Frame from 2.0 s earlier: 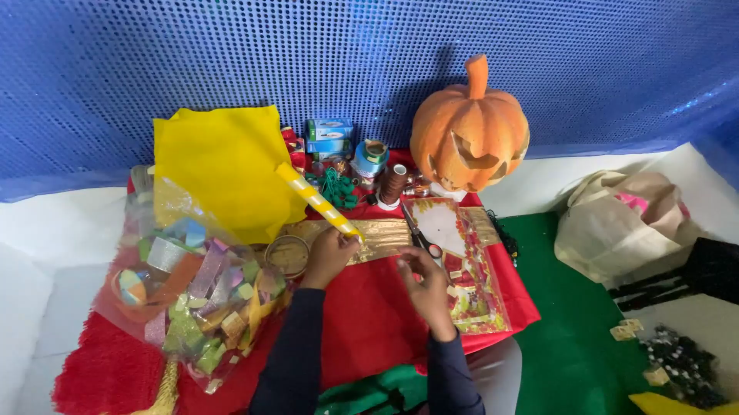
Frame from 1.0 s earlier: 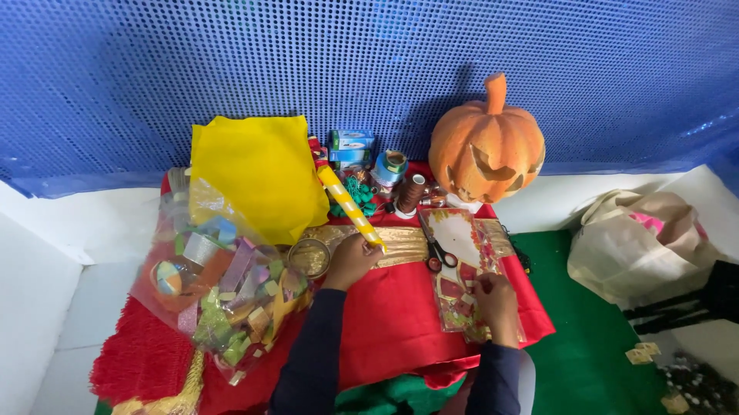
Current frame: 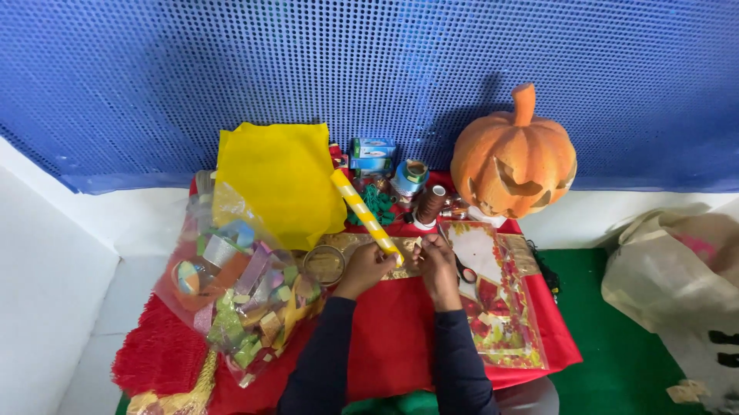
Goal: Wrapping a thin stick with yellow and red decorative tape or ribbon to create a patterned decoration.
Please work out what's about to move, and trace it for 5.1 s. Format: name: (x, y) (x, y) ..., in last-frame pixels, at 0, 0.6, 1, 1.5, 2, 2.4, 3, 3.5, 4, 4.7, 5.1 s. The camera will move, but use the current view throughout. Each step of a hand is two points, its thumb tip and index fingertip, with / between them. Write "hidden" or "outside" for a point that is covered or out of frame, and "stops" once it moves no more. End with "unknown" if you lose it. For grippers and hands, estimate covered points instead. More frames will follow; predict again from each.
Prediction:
yellow striped stick: (367, 217) (364, 215) (365, 215) (363, 215) (370, 213) (375, 214) (376, 214) (371, 209) (373, 211) (423, 249) (442, 269)
black-handled scissors: (457, 261) (457, 261) (457, 261) (457, 261) (457, 261) (457, 261) (457, 261) (452, 256) (508, 288) (540, 372) (543, 368)
left hand: (396, 258)/(390, 258) (397, 261)/(389, 259) (397, 259)/(390, 258) (398, 255)/(391, 258) (403, 259)/(395, 259) (405, 261)/(396, 260) (408, 261)/(396, 260) (403, 258)/(393, 257) (403, 260)/(393, 259) (442, 282)/(445, 282) (454, 301)/(459, 303)
right hand: (424, 241)/(424, 244) (409, 256)/(409, 253) (411, 254)/(409, 248) (426, 256)/(424, 251) (501, 303)/(503, 298) (491, 306)/(493, 302) (493, 286)/(500, 277) (449, 279)/(463, 271) (502, 306)/(514, 291) (530, 378)/(524, 375) (532, 377)/(524, 367)

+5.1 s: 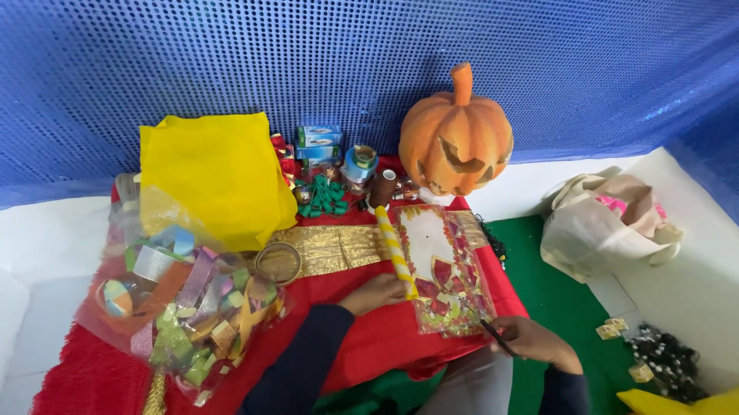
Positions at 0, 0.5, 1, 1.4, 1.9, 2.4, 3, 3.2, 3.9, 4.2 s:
yellow striped stick: (396, 254) (397, 255) (398, 254) (398, 255) (397, 254) (393, 248) (380, 239) (373, 235) (368, 228) (366, 227)
black-handled scissors: (494, 334) (492, 328) (490, 325) (490, 322) (491, 322) (481, 285) (455, 257) (436, 258) hidden hidden
left hand: (409, 283)/(415, 284) (411, 286)/(416, 288) (411, 285)/(416, 288) (411, 285)/(416, 287) (411, 285)/(416, 287) (406, 279)/(411, 280) (403, 273)/(402, 274) (398, 269)/(400, 268) (394, 266)/(396, 259) (393, 265)/(394, 256)
right hand: (485, 344)/(478, 336) (485, 340)/(478, 330) (487, 340)/(478, 332) (489, 339)/(477, 332) (488, 339)/(476, 329) (496, 302)/(484, 282) (454, 255)/(452, 249) (429, 253)/(431, 252) (422, 249)/(427, 246) (417, 252)/(427, 251)

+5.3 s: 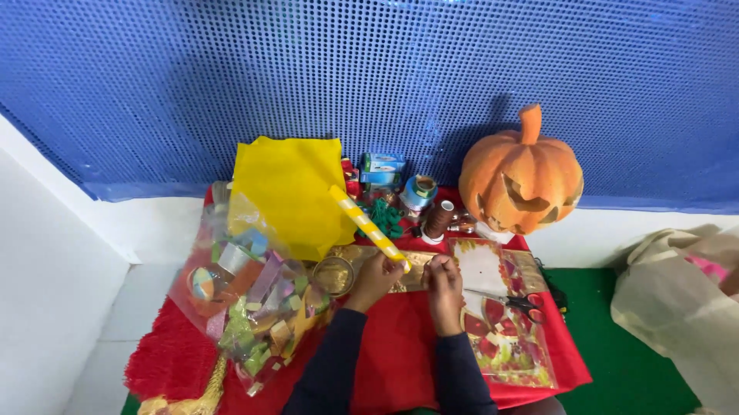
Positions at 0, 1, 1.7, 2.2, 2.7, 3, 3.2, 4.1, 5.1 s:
left hand: (403, 267)/(395, 262) (411, 273)/(403, 277) (407, 273)/(401, 276) (408, 273)/(401, 276) (408, 274)/(401, 276) (409, 273)/(402, 276) (408, 272)/(401, 276) (408, 273)/(404, 274) (405, 270)/(409, 267)
right hand: (435, 260)/(433, 266) (418, 272)/(417, 275) (417, 273)/(417, 275) (416, 273)/(415, 276) (414, 275)/(414, 277) (414, 274)/(414, 276) (413, 275)/(415, 277) (412, 274)/(416, 277) (408, 278)/(412, 272)

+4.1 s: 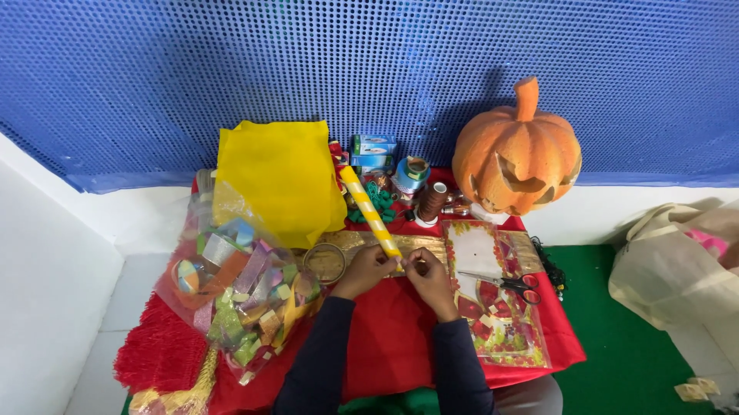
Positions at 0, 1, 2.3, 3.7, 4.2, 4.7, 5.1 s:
left hand: (400, 258)/(396, 259) (397, 255)/(401, 252) (396, 261)/(402, 255) (398, 262)/(402, 260) (394, 262)/(397, 258) (397, 259)/(399, 243) (338, 220)/(352, 211)
right hand: (404, 260)/(409, 262) (400, 264)/(404, 258) (396, 263)/(400, 261) (412, 262)/(394, 258) (405, 262)/(392, 257) (402, 259)/(390, 262) (399, 260)/(387, 267)

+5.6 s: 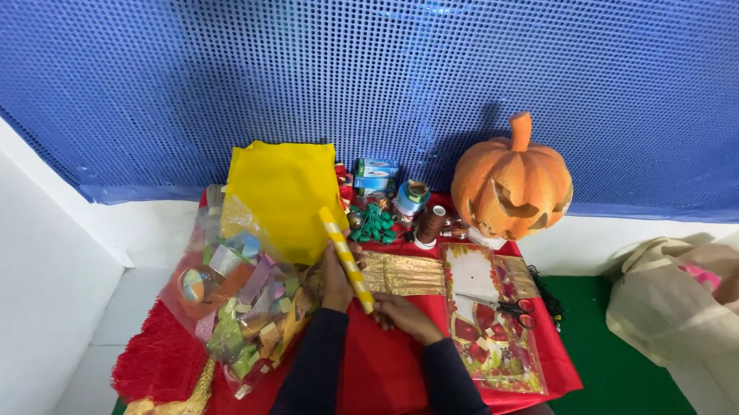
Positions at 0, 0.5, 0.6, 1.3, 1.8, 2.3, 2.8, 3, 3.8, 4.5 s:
yellow striped stick: (346, 259) (354, 260) (360, 261) (385, 276) (403, 292) (400, 293) (396, 284) stops
clear plastic bag of ribbons: (238, 297) (238, 297) (238, 297) (238, 297) (238, 297) (253, 300) (329, 346) (357, 365) (363, 363) (367, 359)
left hand: (331, 240)/(348, 230) (352, 239)/(350, 242) (362, 241)/(357, 244) (342, 321)/(343, 308) (199, 346)/(174, 332) (206, 300)/(207, 292) (347, 378)/(330, 360) (365, 409)/(349, 358) (310, 402)/(270, 346) (314, 401)/(277, 346)
right hand: (376, 304)/(365, 308) (363, 310)/(363, 302) (364, 313)/(364, 303) (391, 315)/(389, 312) (414, 332)/(415, 324) (414, 331)/(418, 318) (423, 329)/(421, 316) (423, 335)/(422, 319) (443, 358)/(438, 348) (409, 365)/(412, 338)

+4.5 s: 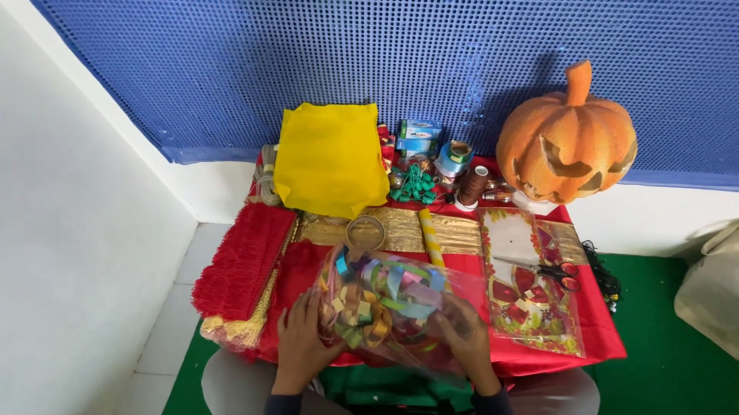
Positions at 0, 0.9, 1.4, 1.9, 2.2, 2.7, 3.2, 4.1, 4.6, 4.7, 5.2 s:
left hand: (350, 341)/(318, 290) (348, 341)/(318, 290) (347, 341)/(318, 290) (347, 341)/(318, 290) (346, 341)/(318, 290) (347, 341)/(318, 291) (346, 341)/(318, 290) (348, 342)/(319, 291) (346, 334)/(312, 279) (368, 331)/(347, 275) (526, 315)/(528, 308)
right hand: (439, 317)/(444, 293) (487, 315)/(477, 305) (475, 324)/(482, 323) (480, 325)/(479, 328) (476, 321)/(474, 329) (470, 324)/(468, 320) (469, 318)/(461, 307) (453, 326)/(445, 322) (471, 329)/(462, 314) (475, 328)/(468, 313) (482, 335)/(480, 322)

